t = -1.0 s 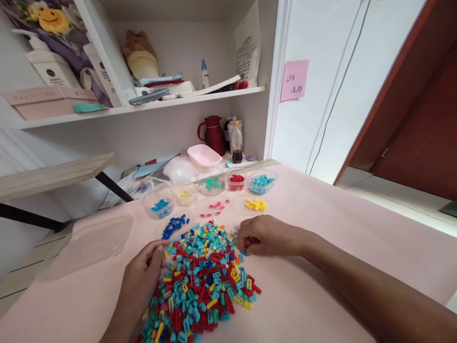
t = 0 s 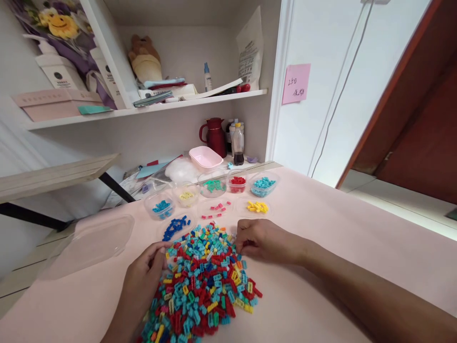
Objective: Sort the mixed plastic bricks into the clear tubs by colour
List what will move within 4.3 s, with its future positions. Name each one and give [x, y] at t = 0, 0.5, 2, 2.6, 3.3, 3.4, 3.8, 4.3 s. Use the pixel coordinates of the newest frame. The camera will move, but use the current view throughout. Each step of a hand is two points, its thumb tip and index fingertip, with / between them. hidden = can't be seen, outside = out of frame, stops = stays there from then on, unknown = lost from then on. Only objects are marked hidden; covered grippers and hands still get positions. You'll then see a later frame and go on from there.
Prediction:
small green brick: hidden hidden [234, 242] [188, 198] hidden hidden hidden hidden
left hand: [167, 248]/[169, 241] [169, 248]/[171, 244] [166, 249]/[170, 243] [153, 252]/[164, 247] [151, 253]/[162, 246] [152, 253]/[161, 245] [141, 247]/[146, 240] [146, 246]/[149, 241]
right hand: [246, 250]/[240, 256] [246, 257]/[239, 261] [235, 245]/[237, 244] [186, 202]/[193, 205] [203, 208]/[201, 208] [217, 207]/[215, 209] [236, 214]/[230, 217] [241, 236]/[234, 240]

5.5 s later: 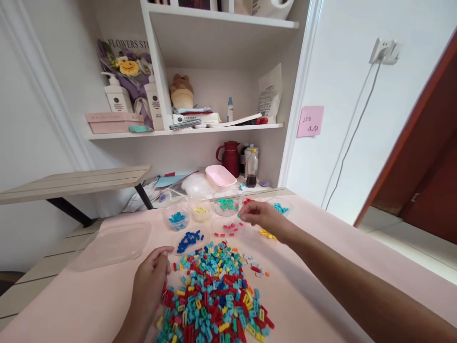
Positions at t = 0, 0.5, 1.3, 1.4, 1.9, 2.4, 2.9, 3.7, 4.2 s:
right hand: [241, 219]/[240, 219] [239, 193]/[235, 194] [249, 255]/[240, 255] [250, 256]/[241, 256] [255, 254]/[247, 263] [249, 258]/[242, 262] [248, 254]/[238, 254] [240, 261]/[235, 257] [245, 260]/[238, 257]

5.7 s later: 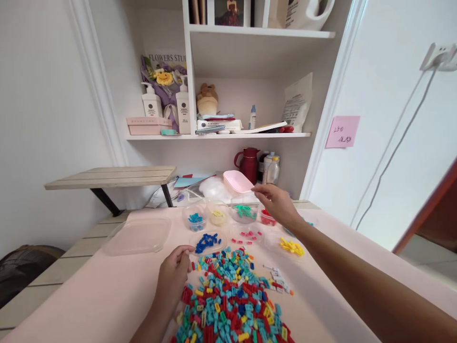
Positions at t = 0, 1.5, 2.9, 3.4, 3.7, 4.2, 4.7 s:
left hand: [188, 254]/[194, 250] [195, 252]/[194, 248] [198, 254]/[196, 250] stops
right hand: [257, 194]/[251, 192] [271, 264]/[269, 266] [327, 210]/[321, 208] [283, 247]/[275, 248] [285, 270]/[279, 274] [280, 275]/[278, 281] [274, 268]/[271, 273]

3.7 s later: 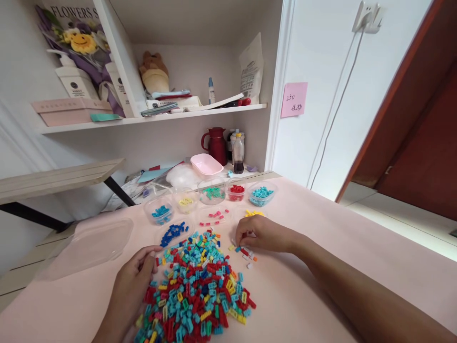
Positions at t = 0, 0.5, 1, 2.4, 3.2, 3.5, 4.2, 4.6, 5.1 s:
left hand: [157, 252]/[160, 249] [157, 254]/[161, 247] [156, 255]/[161, 249] [143, 258]/[154, 254] [146, 256]/[154, 245] [150, 254]/[155, 245] [155, 252]/[159, 245] stops
right hand: [245, 243]/[240, 249] [241, 249]/[239, 255] [234, 245]/[232, 250] [156, 194]/[158, 194] [235, 227]/[232, 232] [237, 237]/[232, 242] [223, 236]/[213, 232] [229, 235]/[219, 237] [230, 256]/[222, 241]

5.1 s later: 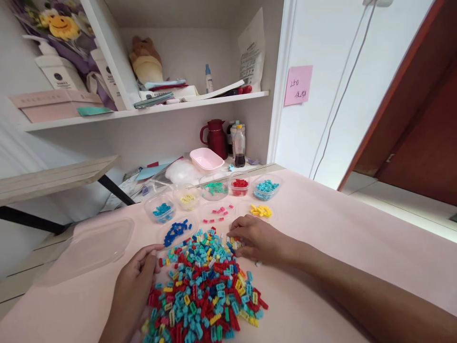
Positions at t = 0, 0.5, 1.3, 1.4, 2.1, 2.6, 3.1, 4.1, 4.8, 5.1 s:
left hand: [159, 252]/[161, 245] [161, 251]/[163, 247] [160, 254]/[164, 246] [160, 253]/[164, 246] [165, 255]/[167, 251] [162, 255]/[164, 247] [156, 256]/[161, 246] [161, 257]/[166, 248] [167, 258]/[171, 251] [170, 260]/[176, 256]
right hand: [236, 254]/[227, 239] [239, 256]/[230, 244] [236, 236]/[227, 240] [237, 237]/[227, 240] [242, 251]/[230, 246] [237, 244]/[234, 246] [241, 233]/[235, 238] [238, 242]/[234, 241] [240, 244]/[235, 244] [239, 248]/[236, 248]

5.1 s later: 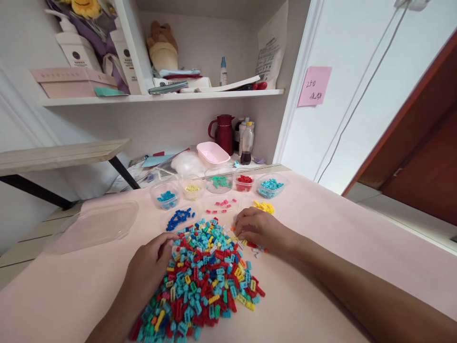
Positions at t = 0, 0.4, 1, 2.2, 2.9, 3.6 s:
left hand: [173, 241]/[178, 239] [177, 242]/[181, 241] [178, 243]/[182, 244] [170, 236]/[174, 233] [160, 234]/[164, 228] [149, 235]/[158, 230]
right hand: [240, 238]/[237, 238] [241, 234]/[234, 233] [245, 240]/[237, 238] [242, 228]/[236, 232] [247, 240]/[239, 236] [233, 213]/[233, 216]

